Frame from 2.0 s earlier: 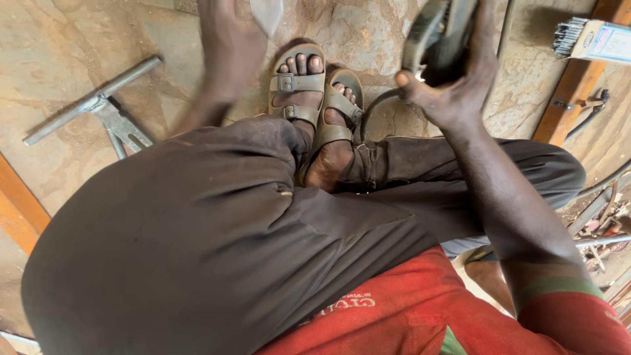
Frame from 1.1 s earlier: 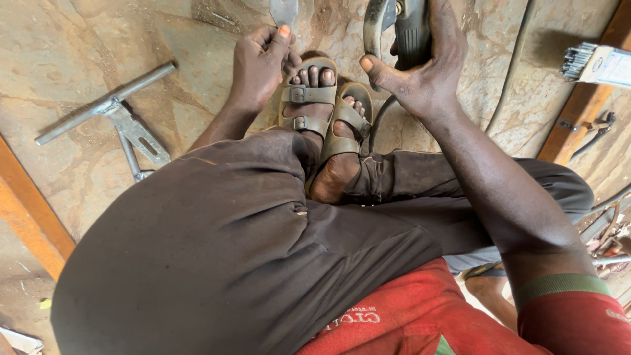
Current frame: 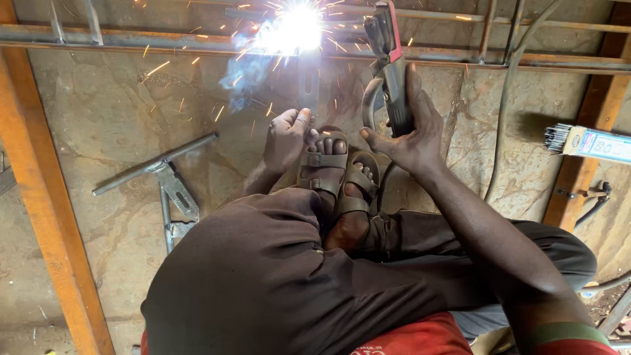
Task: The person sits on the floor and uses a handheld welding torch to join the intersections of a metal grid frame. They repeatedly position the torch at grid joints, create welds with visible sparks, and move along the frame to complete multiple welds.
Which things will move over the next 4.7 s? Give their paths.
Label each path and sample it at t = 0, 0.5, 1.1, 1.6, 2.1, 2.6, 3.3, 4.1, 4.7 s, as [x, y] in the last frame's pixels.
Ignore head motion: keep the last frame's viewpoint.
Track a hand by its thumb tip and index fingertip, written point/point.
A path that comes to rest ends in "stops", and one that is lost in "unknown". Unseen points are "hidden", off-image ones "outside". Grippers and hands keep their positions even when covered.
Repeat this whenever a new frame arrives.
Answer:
black and red welding electrode holder: [392, 74] [393, 72] [398, 71] [395, 72] [392, 76] [382, 87] stops
right hand: [363, 131]/[415, 67] [364, 129]/[416, 61] [367, 129]/[419, 62] [365, 133]/[419, 63] [363, 137]/[416, 69] [358, 150]/[403, 78] stops

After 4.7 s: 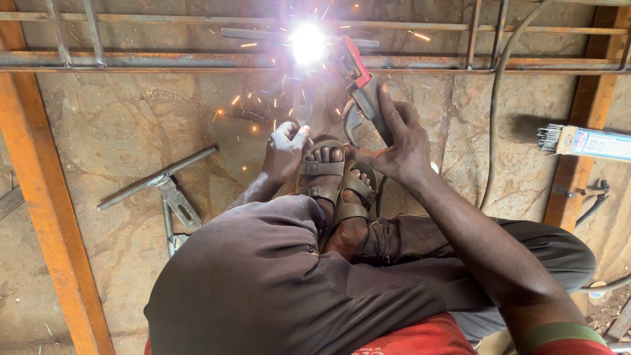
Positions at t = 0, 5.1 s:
black and red welding electrode holder: [367, 94] [338, 64]
right hand: [349, 156]/[385, 86] [323, 128]/[357, 53]

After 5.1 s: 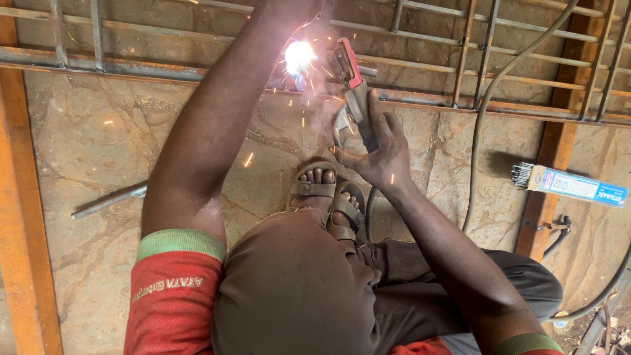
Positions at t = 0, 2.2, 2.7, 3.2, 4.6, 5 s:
black and red welding electrode holder: [357, 97] [350, 110] [466, 201] hidden [498, 334] [482, 314]
T-shaped steel latch bolt with slotted plate: [118, 196] [118, 196] [118, 196] [118, 196] [112, 311] outside
right hand: [336, 154]/[377, 89] [327, 166]/[363, 100] [422, 224]/[483, 207] outside/[510, 318] [514, 345]/[522, 308] [497, 323]/[504, 291]

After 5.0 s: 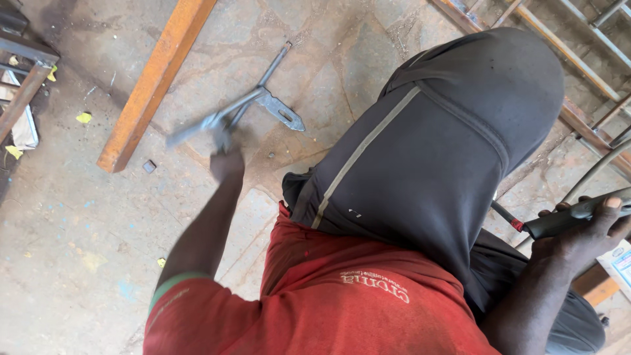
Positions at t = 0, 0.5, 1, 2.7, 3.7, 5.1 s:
black and red welding electrode holder: [587, 211] [620, 232] hidden outside outside outside
T-shaped steel latch bolt with slotted plate: [217, 125] [199, 162] hidden hidden hidden hidden
T-shaped steel latch bolt with slotted plate: [270, 103] [267, 96] [247, 145] hidden hidden hidden
left hand: [240, 138]/[224, 154] [299, 127]/[307, 106] [282, 188]/[288, 183] outside outside outside
right hand: [612, 208]/[622, 204] outside/[627, 220] outside outside outside outside

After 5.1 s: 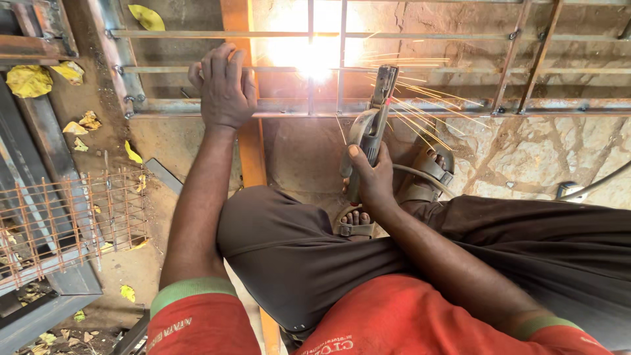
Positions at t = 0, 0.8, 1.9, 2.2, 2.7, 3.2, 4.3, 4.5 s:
black and red welding electrode holder: [373, 126] [375, 126] [393, 126] [401, 130] [398, 127] [399, 129] [299, 94] [269, 105]
left hand: [251, 75]/[243, 53] [252, 72]/[239, 49] [251, 72]/[237, 51] [255, 69]/[241, 51] [255, 68]/[240, 47] [255, 68]/[238, 49] [226, 69]/[199, 50] [220, 72]/[193, 51]
right hand: [353, 148]/[360, 146] [357, 145]/[362, 140] [376, 149]/[378, 140] [383, 144]/[382, 145] [380, 142]/[380, 142] [380, 146]/[383, 143] [306, 164]/[330, 111] [285, 165]/[295, 119]

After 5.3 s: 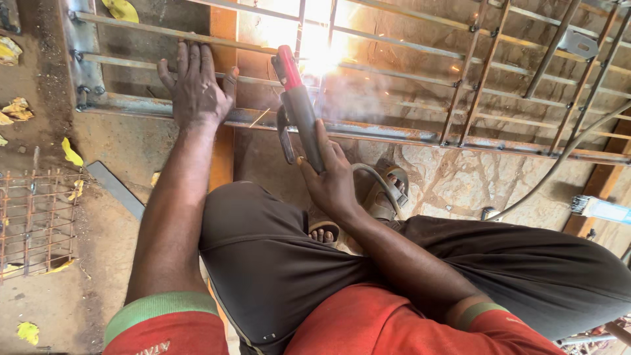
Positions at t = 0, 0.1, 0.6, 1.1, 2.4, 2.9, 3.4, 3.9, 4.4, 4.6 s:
black and red welding electrode holder: [299, 105] [298, 105] [299, 105] [301, 108] [279, 98] [276, 99] [276, 103] [306, 121] [405, 82] [402, 86]
left hand: [232, 71]/[201, 43] [232, 71]/[202, 42] [234, 66]/[202, 42] [236, 66]/[205, 42] [230, 62]/[200, 38] [227, 60]/[198, 39] [227, 58]/[199, 35] [245, 64]/[217, 40] [247, 69]/[203, 41] [236, 52]/[203, 26]
right hand: [302, 162]/[323, 118] [303, 162]/[324, 119] [305, 162]/[323, 117] [306, 164]/[323, 119] [294, 156]/[304, 111] [292, 156]/[303, 110] [291, 157]/[300, 112] [321, 175]/[330, 125] [378, 143]/[395, 122] [400, 104]/[380, 113]

